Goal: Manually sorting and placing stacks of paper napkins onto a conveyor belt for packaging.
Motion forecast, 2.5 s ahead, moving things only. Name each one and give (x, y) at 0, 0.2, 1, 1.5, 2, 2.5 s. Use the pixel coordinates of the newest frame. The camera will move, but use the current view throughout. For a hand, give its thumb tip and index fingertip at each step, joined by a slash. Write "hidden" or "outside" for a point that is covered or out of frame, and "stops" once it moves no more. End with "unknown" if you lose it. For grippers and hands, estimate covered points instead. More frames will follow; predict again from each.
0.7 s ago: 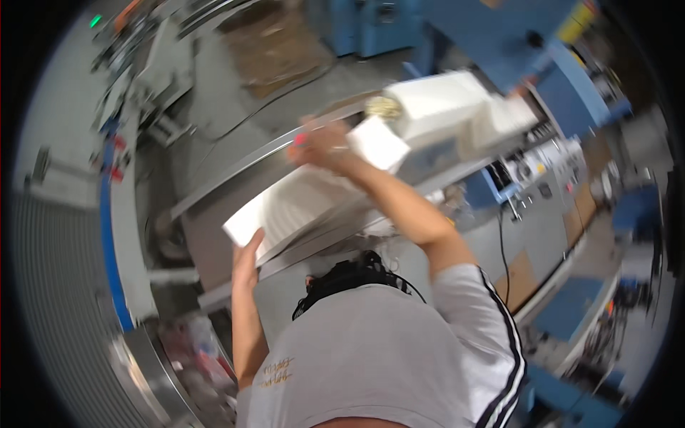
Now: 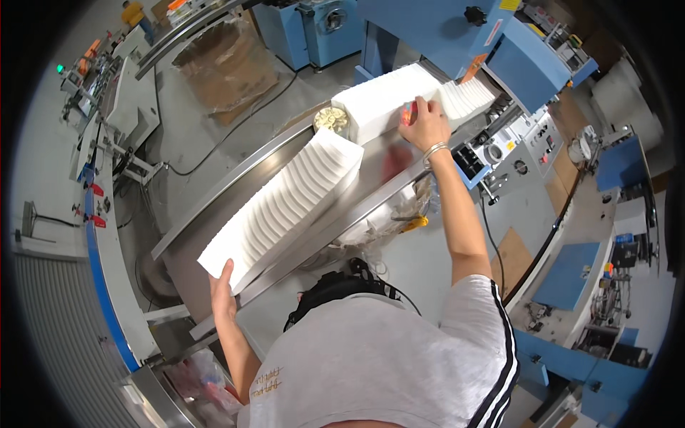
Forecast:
long stack of white paper napkins: (284, 200) (280, 207) (271, 222) (240, 256) stops
red jar: (409, 117) (402, 122) (420, 128) stops
left hand: (228, 263)/(216, 258) (225, 269)/(216, 260) (224, 266)/(219, 260) (180, 296)/(186, 286) (183, 292)/(190, 286) (201, 283)/(200, 271)
right hand: (401, 122)/(414, 99) (404, 120)/(410, 108) (313, 174)/(322, 159) (294, 172)/(297, 173) (289, 181)/(299, 192) (268, 225)/(276, 200)

